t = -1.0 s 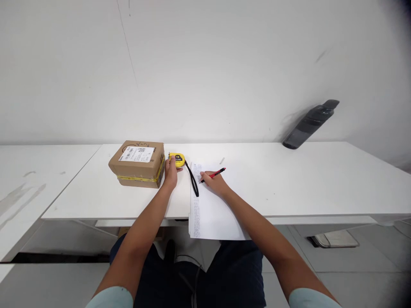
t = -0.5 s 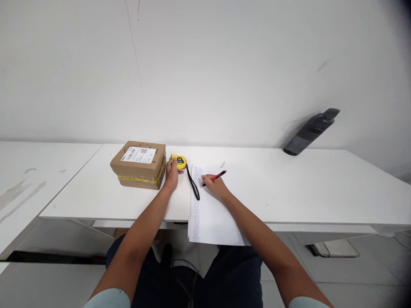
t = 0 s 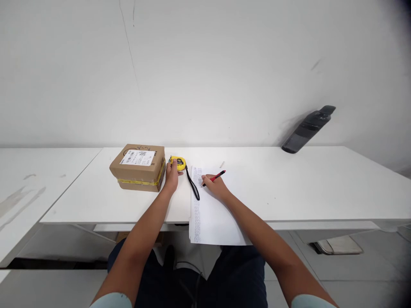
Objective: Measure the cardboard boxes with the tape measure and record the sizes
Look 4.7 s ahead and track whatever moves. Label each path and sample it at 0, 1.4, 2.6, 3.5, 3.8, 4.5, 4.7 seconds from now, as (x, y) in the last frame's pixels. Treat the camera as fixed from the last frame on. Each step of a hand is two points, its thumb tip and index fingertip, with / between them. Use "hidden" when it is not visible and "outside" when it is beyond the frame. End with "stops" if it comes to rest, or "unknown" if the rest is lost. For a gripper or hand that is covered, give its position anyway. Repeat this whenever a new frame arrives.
small cardboard box with yellow tape: (139, 167) (139, 167) (139, 167) (139, 167) (143, 173) (126, 179) (126, 179)
yellow tape measure: (179, 163) (180, 166) (192, 184) (184, 163) (167, 164) (160, 136) (157, 137)
red and black pen: (215, 178) (200, 173) (197, 177) stops
left hand: (174, 159)/(177, 162) (179, 160)/(179, 164) (191, 171)/(190, 181) (102, 162)/(91, 169) (128, 164)/(117, 167) (131, 194)/(124, 207) (140, 181)/(135, 196)
right hand: (203, 176)/(203, 186) (210, 173)/(207, 171) (194, 189)/(192, 176) (178, 168)/(184, 151) (162, 170)/(164, 155) (167, 138)/(161, 130) (157, 136)/(155, 132)

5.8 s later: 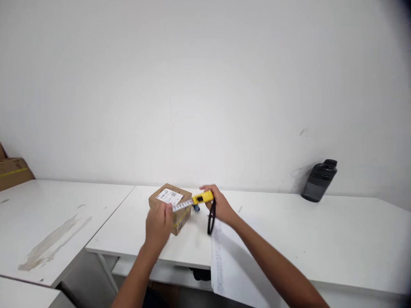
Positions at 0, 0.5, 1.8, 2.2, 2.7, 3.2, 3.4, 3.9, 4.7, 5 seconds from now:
small cardboard box with yellow tape: (171, 206) (167, 206) (183, 215) (183, 215) (183, 215) (181, 207) stops
yellow tape measure: (204, 198) (236, 234) (199, 229) (228, 201) (210, 205) (236, 227) (219, 285) (214, 227) stops
red and black pen: (222, 216) (222, 216) (222, 216) (222, 216) (222, 216) (222, 216) (222, 216) (224, 213) (239, 223) (236, 224)
left hand: (171, 205)/(173, 215) (172, 213)/(165, 196) (187, 224)/(191, 243) (146, 202)/(139, 215) (173, 208)/(166, 203) (149, 221)/(148, 231) (196, 274)/(200, 299) (221, 223)/(218, 225) (215, 227)/(213, 224) (215, 228)/(213, 225)
right hand: (207, 203)/(204, 193) (231, 240)/(232, 234) (203, 236)/(198, 221) (233, 206)/(228, 195) (213, 209)/(210, 195) (238, 235)/(234, 220) (232, 296)/(225, 269) (235, 224)/(223, 213) (227, 215)/(227, 227) (223, 220)/(231, 231)

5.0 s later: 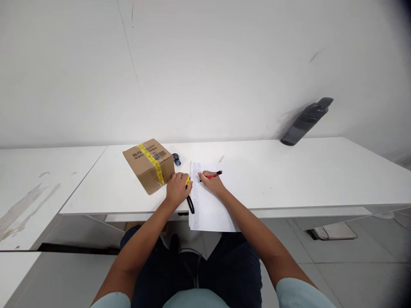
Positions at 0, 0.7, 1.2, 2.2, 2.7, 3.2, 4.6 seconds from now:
yellow tape measure: (187, 181) (187, 182) (187, 182) (186, 182) (185, 186) (172, 194) (171, 150)
red and black pen: (211, 175) (212, 176) (213, 175) (214, 174) (210, 178) (182, 179) (182, 179)
right hand: (199, 174)/(206, 182) (199, 174)/(206, 182) (200, 174)/(209, 181) (202, 173)/(210, 180) (203, 172)/(202, 178) (170, 208)/(161, 192) (174, 146)/(175, 140)

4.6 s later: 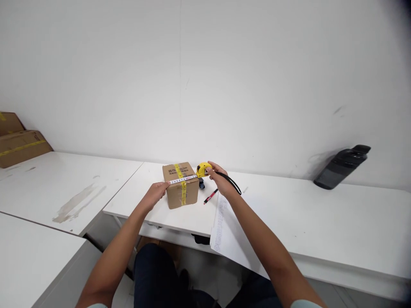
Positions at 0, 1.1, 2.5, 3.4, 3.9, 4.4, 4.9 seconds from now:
small cardboard box with yellow tape: (181, 185) (187, 179) (179, 183) (181, 182) (164, 188) (169, 189) (175, 198)
yellow tape measure: (204, 169) (210, 210) (190, 181) (208, 214) (205, 212) (196, 220) (195, 213)
left hand: (170, 182)/(163, 191) (200, 196)/(188, 203) (183, 159)/(181, 166) (188, 182)/(185, 173) (144, 198)/(148, 202) (153, 184)/(150, 181) (161, 207)/(158, 203)
right hand: (208, 167)/(207, 162) (207, 223)/(207, 205) (189, 184)/(191, 181) (206, 222)/(208, 216) (204, 215)/(203, 214) (196, 224)/(195, 218) (197, 219)/(198, 205)

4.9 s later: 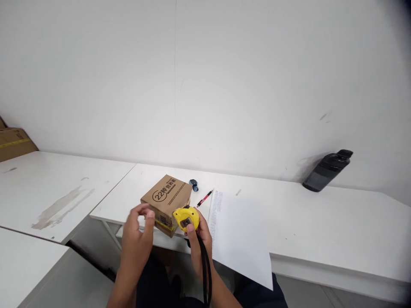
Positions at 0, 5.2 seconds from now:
left hand: (151, 212)/(149, 208) (147, 189)/(141, 200)

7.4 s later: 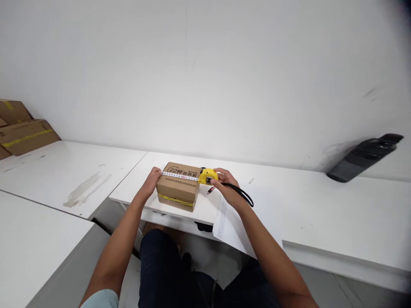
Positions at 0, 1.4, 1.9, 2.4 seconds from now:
small cardboard box with yellow tape: (179, 186) (181, 184) (180, 184) (192, 181)
yellow tape measure: (208, 177) (211, 181) (206, 187) (178, 191)
left hand: (162, 170)/(159, 175) (165, 169)/(161, 176) (170, 165)/(166, 171) (195, 158)/(191, 161)
right hand: (212, 180)/(213, 171) (215, 186)/(216, 176) (208, 195)/(212, 183) (174, 200)/(181, 189)

